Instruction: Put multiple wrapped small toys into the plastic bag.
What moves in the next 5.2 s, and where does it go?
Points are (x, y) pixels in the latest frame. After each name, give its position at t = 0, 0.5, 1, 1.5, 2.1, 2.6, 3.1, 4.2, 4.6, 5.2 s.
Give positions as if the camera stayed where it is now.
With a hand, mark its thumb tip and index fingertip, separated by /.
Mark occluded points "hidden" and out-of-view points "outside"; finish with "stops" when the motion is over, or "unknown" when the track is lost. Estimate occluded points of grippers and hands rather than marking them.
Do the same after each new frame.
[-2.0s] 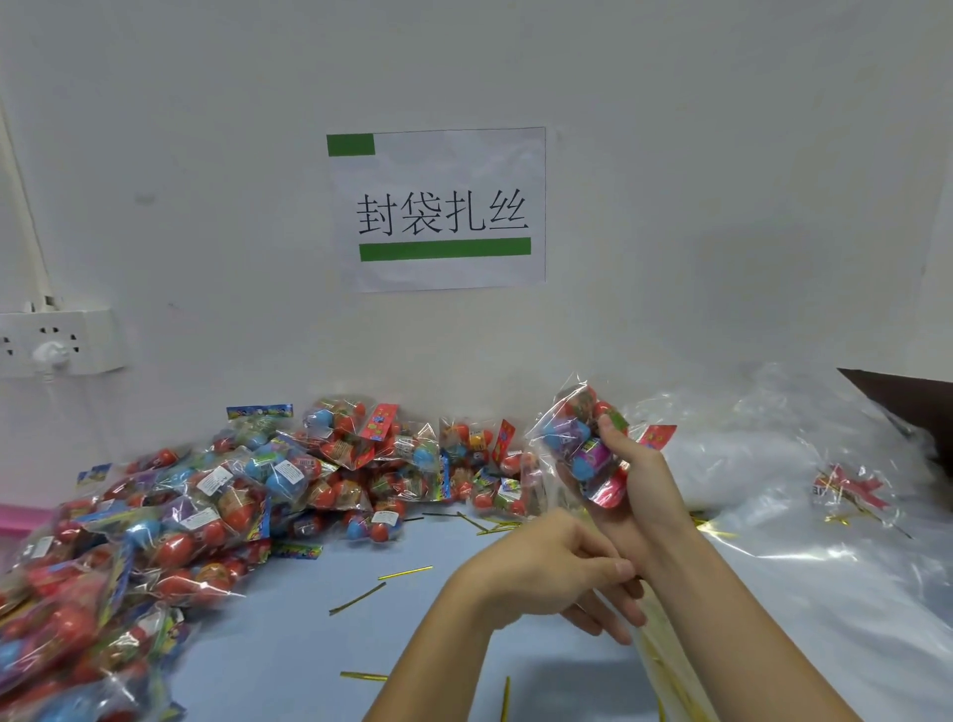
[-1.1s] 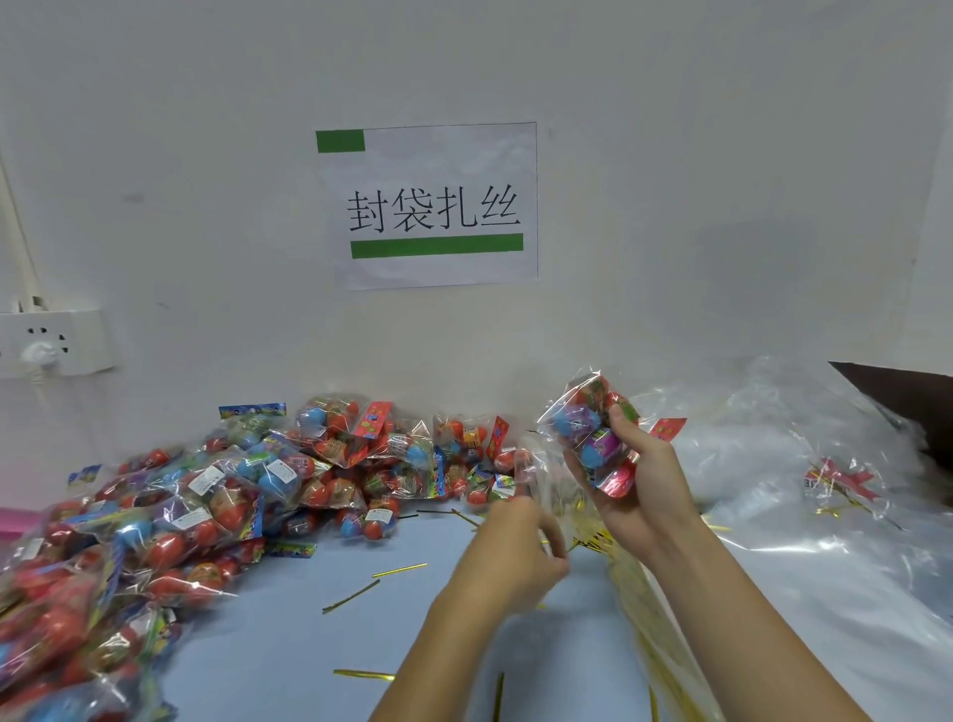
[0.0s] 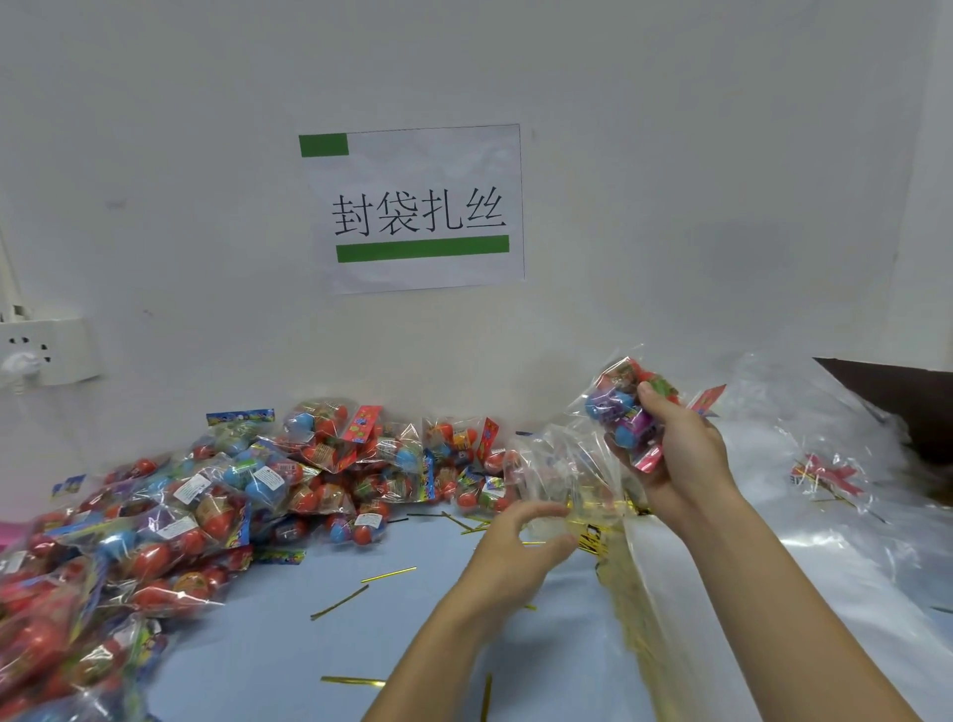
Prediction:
packet of colorful toy balls with red header: (633, 412) (630, 411) (611, 413) (581, 425) (534, 490) (562, 447) (550, 455) (531, 459) (517, 462) (517, 464)
clear plastic bag: (566, 473) (511, 500) (473, 501) (471, 490) (494, 489) (484, 429) (491, 441) (482, 470) (484, 487) (495, 470)
left hand: (579, 527)/(575, 505) (458, 470)/(456, 463) (476, 470)/(499, 456) (441, 487)/(427, 448) (477, 481)/(479, 482) (520, 476)/(521, 480) (530, 496)/(524, 512) (491, 444)/(508, 436) (497, 431)/(504, 425) (481, 423)/(499, 432)
right hand: (633, 390)/(626, 391) (625, 387)/(623, 390) (607, 390)/(605, 390) (568, 406)/(566, 402) (525, 504)/(538, 481) (545, 445)/(568, 447) (548, 450)/(559, 456) (512, 456)/(525, 465) (486, 470)/(492, 464) (503, 448)/(511, 471)

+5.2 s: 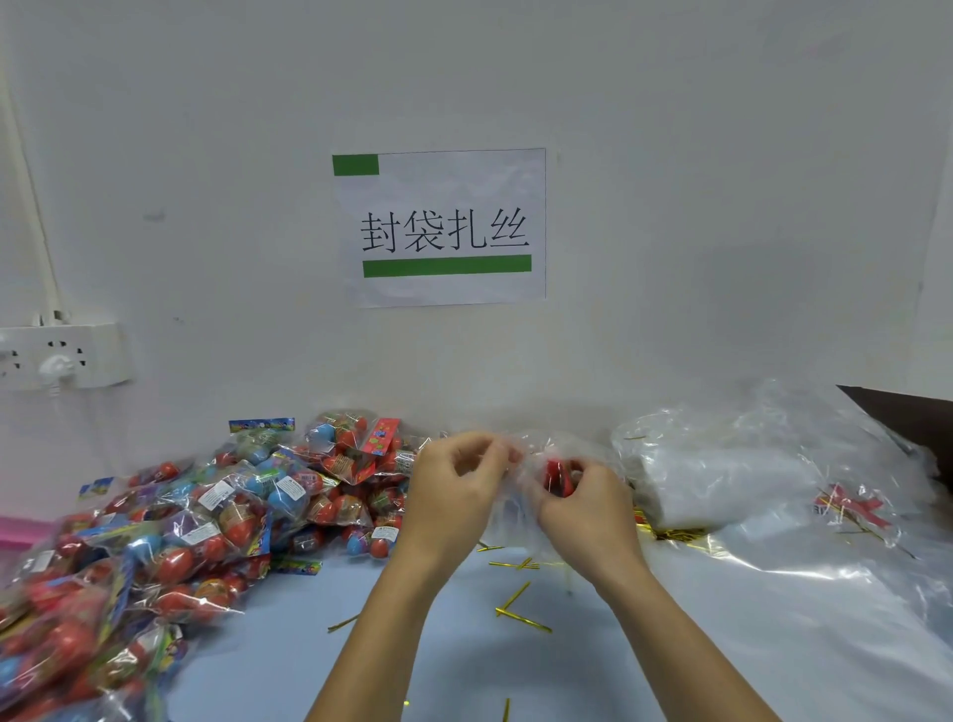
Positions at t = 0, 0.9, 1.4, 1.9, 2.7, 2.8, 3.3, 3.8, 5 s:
packet of colorful toy balls with red header: (539, 484) (548, 475) (556, 475) (547, 496) (520, 552) (501, 557) (494, 557) (507, 575) (564, 573)
clear plastic bag: (529, 491) (528, 480) (540, 487) (565, 500) (521, 525) (519, 527) (512, 524) (516, 529) (587, 528)
left hand: (506, 442)/(524, 451) (455, 494)/(504, 447) (506, 501)/(521, 463) (525, 472)/(557, 471) (477, 462)/(489, 470) (472, 462)/(485, 469) (462, 451)/(455, 456) (455, 493)/(453, 516) (457, 455)/(460, 480)
right hand: (525, 467)/(532, 490) (545, 465)/(567, 496) (561, 471)/(584, 495) (529, 495)/(542, 506) (556, 444)/(592, 502) (560, 452)/(590, 475) (569, 509)/(577, 534) (570, 484)/(568, 481) (672, 452)/(672, 422)

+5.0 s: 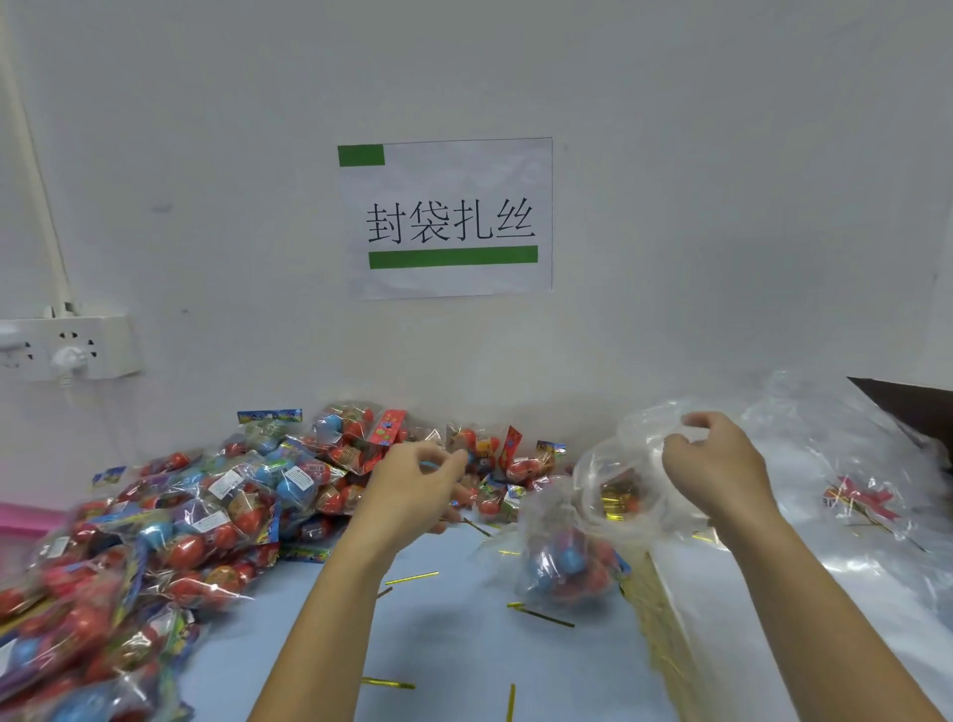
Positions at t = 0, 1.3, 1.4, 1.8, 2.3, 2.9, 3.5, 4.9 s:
packet of colorful toy balls with red header: (569, 563) (588, 581) stops
clear plastic bag: (593, 518) (592, 569) stops
packet of toy balls with red header and barcode: (359, 430) (359, 430) (366, 425) (438, 375) (476, 395) (487, 394) (447, 420) (522, 429)
packet of red and blue toy balls with red header: hidden hidden hidden hidden (491, 481) (520, 484) (548, 441) (544, 459)
left hand: (463, 446)/(466, 470) (400, 462)/(418, 430) (397, 452)/(414, 440) (420, 381)/(429, 356) (463, 390)/(472, 385) (482, 396)/(493, 384) (445, 385)/(449, 386) (506, 426)/(498, 435)
right hand: (678, 443)/(679, 414) (511, 510)/(483, 499) (515, 508)/(484, 497) (528, 495)/(497, 484) (564, 447)/(544, 465) (509, 427)/(480, 447) (557, 417)/(525, 424) (579, 389)/(517, 409)

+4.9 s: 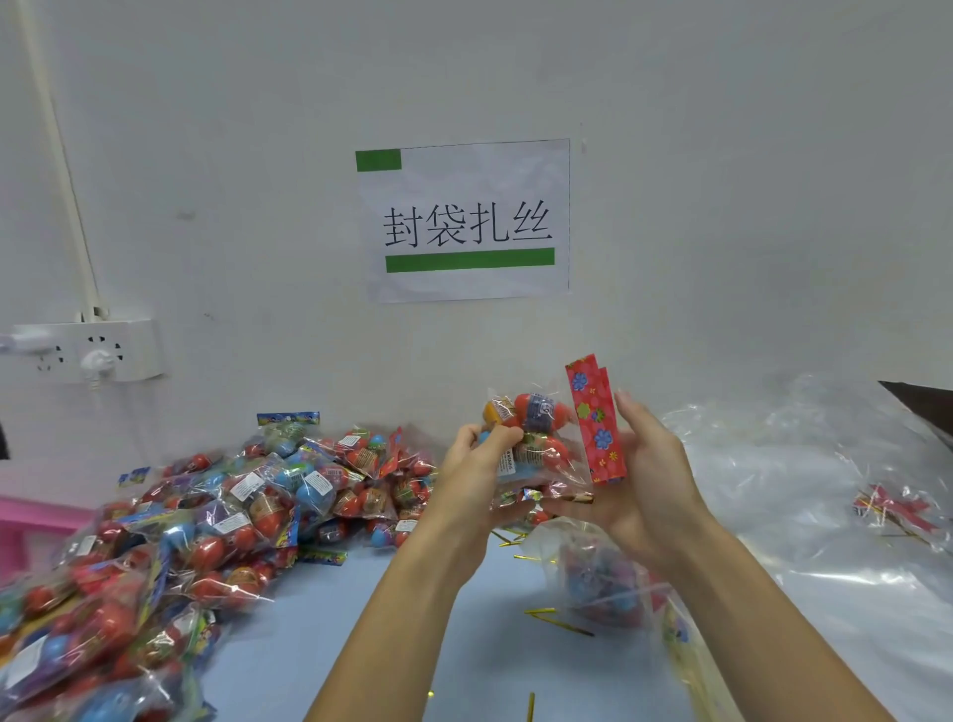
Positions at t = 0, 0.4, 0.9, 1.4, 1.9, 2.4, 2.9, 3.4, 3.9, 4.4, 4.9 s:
packet of colorful toy balls with red header: (605, 584) (605, 584) (605, 584) (605, 584) (589, 577) (492, 554) (439, 537) hidden hidden hidden hidden
clear plastic bag: (599, 575) (599, 575) (599, 575) (599, 575) (616, 572) (525, 537) (548, 527) (523, 539) (478, 530) (469, 524) (489, 517)
packet of toy balls with red header and barcode: (543, 435) (544, 441) (557, 445) (608, 426) (633, 408) (648, 421) (660, 437) (617, 506) (589, 494) (584, 480) (588, 473)
packet of red and blue toy balls with red header: (563, 464) (566, 478) (582, 481) (623, 463) (651, 450) (671, 460) (682, 474) (665, 526) (622, 524) (587, 525) (593, 506)
left hand: (524, 430)/(517, 439) (539, 432)/(503, 429) (550, 410)/(534, 433) (519, 411)/(538, 430) (544, 523)/(549, 532) (455, 499)/(448, 476) (547, 516)/(560, 496) (517, 484)/(554, 459) (511, 538)/(568, 442) (530, 531)/(573, 435) (533, 469)/(521, 457)
right hand: (599, 393)/(535, 413) (554, 431)/(541, 432) (555, 439)/(535, 426) (597, 412)/(596, 420) (625, 390)/(617, 397) (638, 405)/(623, 410) (646, 419)/(631, 424) (610, 496)/(600, 490) (568, 484)/(589, 493) (544, 476)/(567, 496) (560, 452)/(574, 470)

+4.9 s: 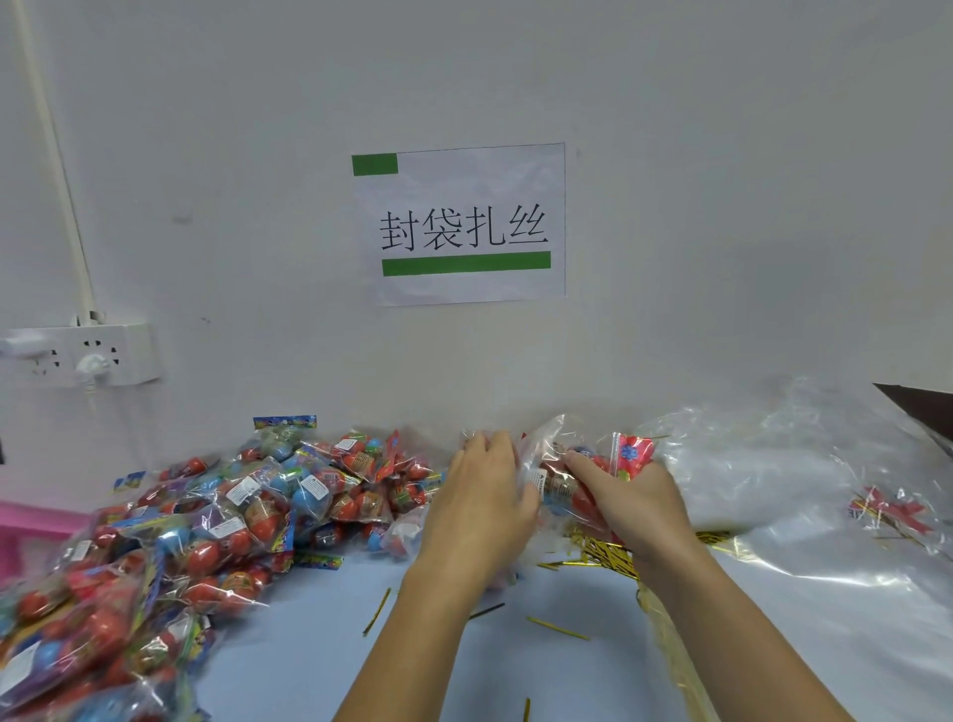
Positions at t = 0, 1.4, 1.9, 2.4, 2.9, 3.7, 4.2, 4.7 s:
clear plastic bag: (484, 521) (491, 539) (505, 528) (487, 533) (506, 548) (539, 568) (515, 549) (516, 556)
packet of toy balls with red header and barcode: (584, 476) (550, 476) (568, 480) (568, 492) (565, 500) (564, 528) (530, 526) (531, 538)
packet of red and blue toy balls with red header: (588, 509) (558, 524) (574, 521) (571, 540) (565, 537) (572, 563) (559, 559) (558, 565)
left hand: (529, 473)/(517, 461) (515, 438)/(528, 460) (519, 428)/(524, 415) (547, 448)/(553, 472) (539, 457)/(543, 471) (583, 461)/(593, 484) (445, 552)/(459, 519) (471, 568)/(488, 551)
right hand: (556, 455)/(570, 473) (520, 505)/(548, 514) (531, 476)/(545, 499) (523, 489)/(523, 507) (523, 478)/(517, 494) (528, 515)/(514, 522) (527, 499)/(518, 516) (516, 506)/(522, 524)

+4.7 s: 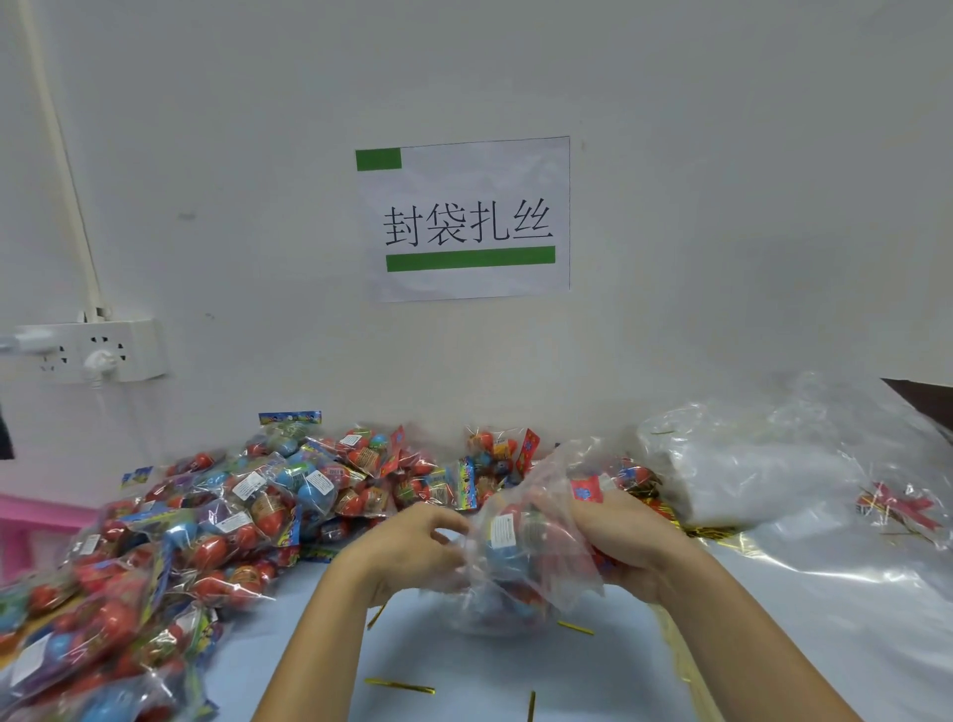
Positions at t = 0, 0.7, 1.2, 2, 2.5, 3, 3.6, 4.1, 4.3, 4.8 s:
packet of colorful toy balls with red header: (496, 600) (498, 596) (504, 588) (494, 583) (481, 588) (477, 607) (478, 615) stops
clear plastic bag: (521, 551) (547, 559) (553, 551) (538, 537) (537, 538) (501, 558) stops
packet of toy balls with red header and barcode: (536, 533) (558, 536) (560, 532) (526, 517) (524, 521) (504, 552) (505, 552) (503, 554) stops
packet of red and blue toy balls with red header: (563, 560) (568, 560) (575, 555) (537, 552) (532, 559) (523, 580) (522, 583) (519, 587) stops
left hand: (476, 563)/(493, 546) (583, 474)/(599, 471) (586, 465)/(599, 460) (551, 444)/(571, 442) (547, 430)/(569, 434) (514, 433)/(537, 437) (531, 470)/(553, 474) (515, 477)/(540, 486) (504, 464)/(518, 473) (491, 470)/(511, 477)
right hand: (521, 501)/(527, 520) (550, 522)/(528, 530) (542, 509)/(517, 513) (512, 495)/(509, 520) (541, 521)/(521, 534) (520, 538)/(530, 567) (553, 556)/(538, 545) (527, 553)/(531, 558) (497, 556)/(515, 555) (519, 559)/(504, 561)

